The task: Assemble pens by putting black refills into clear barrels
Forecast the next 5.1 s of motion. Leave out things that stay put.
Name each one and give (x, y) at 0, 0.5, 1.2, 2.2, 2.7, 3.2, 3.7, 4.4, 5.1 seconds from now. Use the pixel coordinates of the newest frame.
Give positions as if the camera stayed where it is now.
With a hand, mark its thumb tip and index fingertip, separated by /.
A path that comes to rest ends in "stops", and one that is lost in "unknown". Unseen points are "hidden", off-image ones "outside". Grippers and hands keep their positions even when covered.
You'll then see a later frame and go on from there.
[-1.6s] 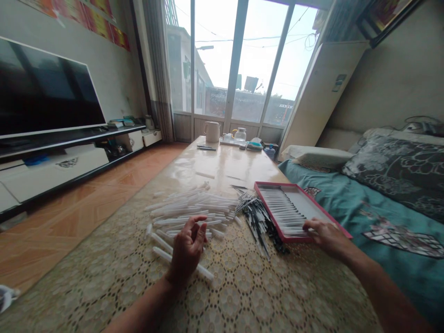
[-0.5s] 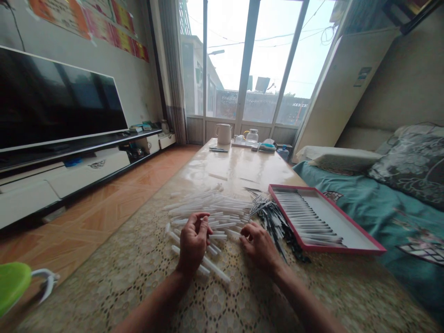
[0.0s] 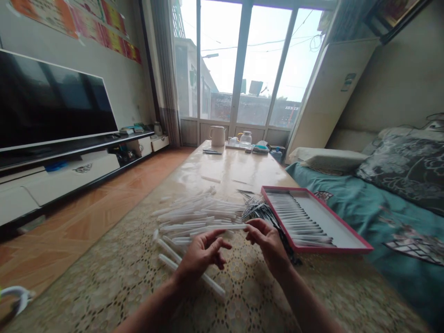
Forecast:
clear pen barrel: (226, 228) (217, 229) (214, 230) (216, 241) (203, 230) (205, 229) (208, 228) (206, 230) (211, 230)
black pen refill: hidden hidden (265, 225) (229, 244) hidden hidden hidden hidden hidden
small black pen tip: hidden hidden hidden hidden hidden hidden hidden (249, 227) (236, 232)
left hand: (226, 238)/(228, 232) (214, 228)/(217, 226) (212, 227)/(215, 227) (231, 245)/(233, 243) (200, 225)/(205, 221) (206, 226)/(209, 225) (207, 228)/(210, 226) (208, 228)/(210, 228) (210, 228)/(213, 228)
right hand: (247, 225)/(246, 227) (253, 225)/(251, 227) (266, 228)/(264, 227) (237, 236)/(235, 228) (251, 230)/(243, 226) (250, 231)/(245, 229) (258, 227)/(250, 219) (251, 229)/(251, 229) (236, 234)/(239, 234)

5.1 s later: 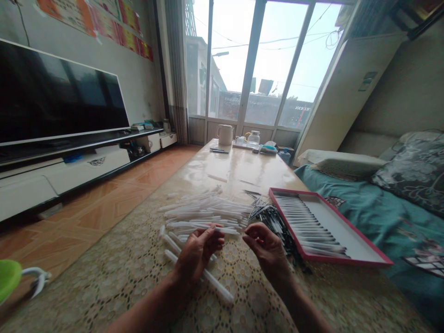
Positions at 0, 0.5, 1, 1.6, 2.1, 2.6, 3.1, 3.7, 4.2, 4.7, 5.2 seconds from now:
left hand: (217, 228)/(220, 228) (220, 229)/(223, 228) (224, 230)/(227, 230) (224, 230)/(226, 232) (223, 229)/(225, 231) (223, 229)/(225, 231) (224, 230)/(226, 231) (225, 232)/(227, 232) (227, 233)/(229, 235) (228, 234)/(230, 234) (229, 236)/(225, 228)
right hand: (243, 236)/(246, 236) (242, 239)/(243, 237) (243, 236)/(243, 244) (245, 235)/(244, 252) (243, 237)/(241, 244) (243, 237)/(241, 246) (244, 237)/(243, 252) (243, 236)/(245, 254) (245, 234)/(245, 254) (248, 235)/(242, 239) (241, 242)/(236, 244)

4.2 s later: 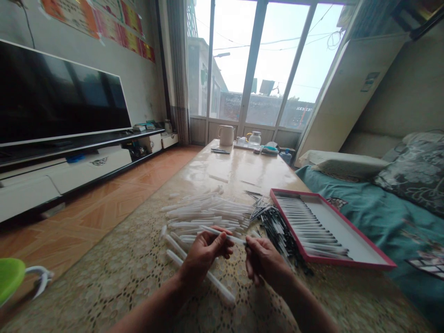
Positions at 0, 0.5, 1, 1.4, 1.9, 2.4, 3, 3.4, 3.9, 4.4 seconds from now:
clear pen barrel: (224, 236) (223, 235) (227, 234) (248, 223) (246, 228) stops
left hand: (228, 234)/(230, 235) (229, 235)/(231, 234) (230, 236)/(226, 228) (203, 219)/(202, 214) (198, 219)/(199, 213) (220, 217)/(220, 206) (221, 222)/(219, 206) (212, 206)/(215, 198) (227, 217)/(230, 200) (222, 215)/(229, 203)
right hand: (246, 234)/(246, 255) (249, 236)/(244, 240) (243, 243)/(238, 245) (256, 235)/(253, 233) (252, 237)/(252, 241) (254, 236)/(254, 243) (253, 234)/(252, 243) stops

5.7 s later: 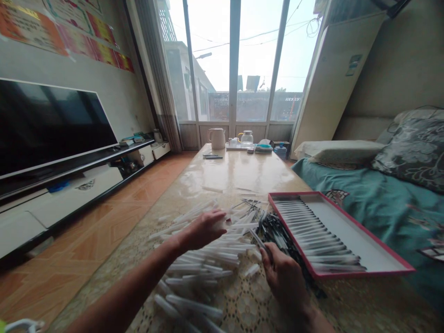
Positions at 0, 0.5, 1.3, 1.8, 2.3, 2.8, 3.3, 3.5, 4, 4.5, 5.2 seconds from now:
clear pen barrel: (259, 241) (267, 236) (264, 239) (265, 241) (261, 242) (249, 247) (223, 264) (220, 272) (222, 278) (224, 281) (226, 271)
short clear pen cap: hidden hidden hidden (225, 306) (225, 308) (223, 287) (206, 272) (203, 268) (210, 274) hidden hidden
pile of clear pen barrels: (205, 251) (200, 250) (203, 258) (208, 247) (203, 240) stops
left hand: (226, 231)/(228, 227) (235, 301)/(243, 269) (214, 321)/(224, 266) (217, 284)/(224, 244) (219, 305)/(226, 304) (227, 288)/(224, 290) (203, 267)/(205, 269) (199, 263)/(200, 267) (206, 267)/(207, 272) (213, 275)/(212, 282) (220, 276)/(220, 261)
right hand: (263, 250)/(260, 254) (271, 246)/(268, 246) (267, 248)/(266, 250) (268, 250)/(265, 251) (265, 253)/(263, 254) (257, 263)/(251, 260) (232, 269)/(236, 286) (231, 280)/(236, 289) (236, 286)/(238, 290) (240, 285)/(237, 284) (245, 278)/(248, 289)

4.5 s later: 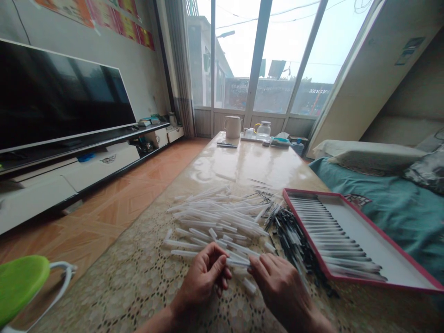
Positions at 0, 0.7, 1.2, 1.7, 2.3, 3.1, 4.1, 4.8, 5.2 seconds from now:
clear pen barrel: (237, 263) (240, 254) (338, 227) hidden hidden hidden hidden hidden hidden
clear pen barrel: hidden hidden hidden hidden (265, 240) (219, 249) (219, 249) (214, 243) (225, 255)
black pen refill: hidden hidden hidden hidden hidden (271, 211) (289, 220) (250, 258) (246, 264)
left hand: (229, 256)/(226, 261) (236, 257)/(234, 244) (233, 251)/(233, 248) (233, 251)/(233, 250) (238, 260)/(238, 259) (226, 246)/(231, 249) (226, 248)/(230, 250) (211, 237)/(215, 240) (229, 251)/(235, 256)
right hand: (253, 269)/(249, 267) (259, 264)/(260, 274) (346, 230)/(338, 229) (310, 234)/(303, 235) (277, 246)/(275, 248) (277, 217)/(270, 217) (287, 226)/(283, 226) (265, 271)/(259, 274) (253, 266)/(251, 260)

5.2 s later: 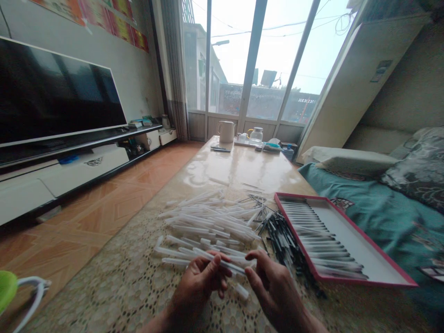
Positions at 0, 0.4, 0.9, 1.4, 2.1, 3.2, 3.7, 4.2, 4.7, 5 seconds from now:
small black pen tip: hidden hidden (260, 238) (243, 258) (243, 258) (244, 264) stops
left hand: (222, 257)/(228, 261) (212, 253)/(216, 251) (215, 254)/(219, 252) (217, 253)/(221, 252) (218, 254)/(222, 252) (222, 256)/(226, 255) stops
right hand: (247, 271)/(245, 265) (271, 234)/(268, 238) (260, 240)/(260, 244) (243, 262)/(242, 262) (242, 262)/(241, 261) (247, 261)/(245, 279) (245, 264)/(243, 274) (246, 263)/(242, 271) (246, 263)/(244, 282) (245, 264)/(244, 282)

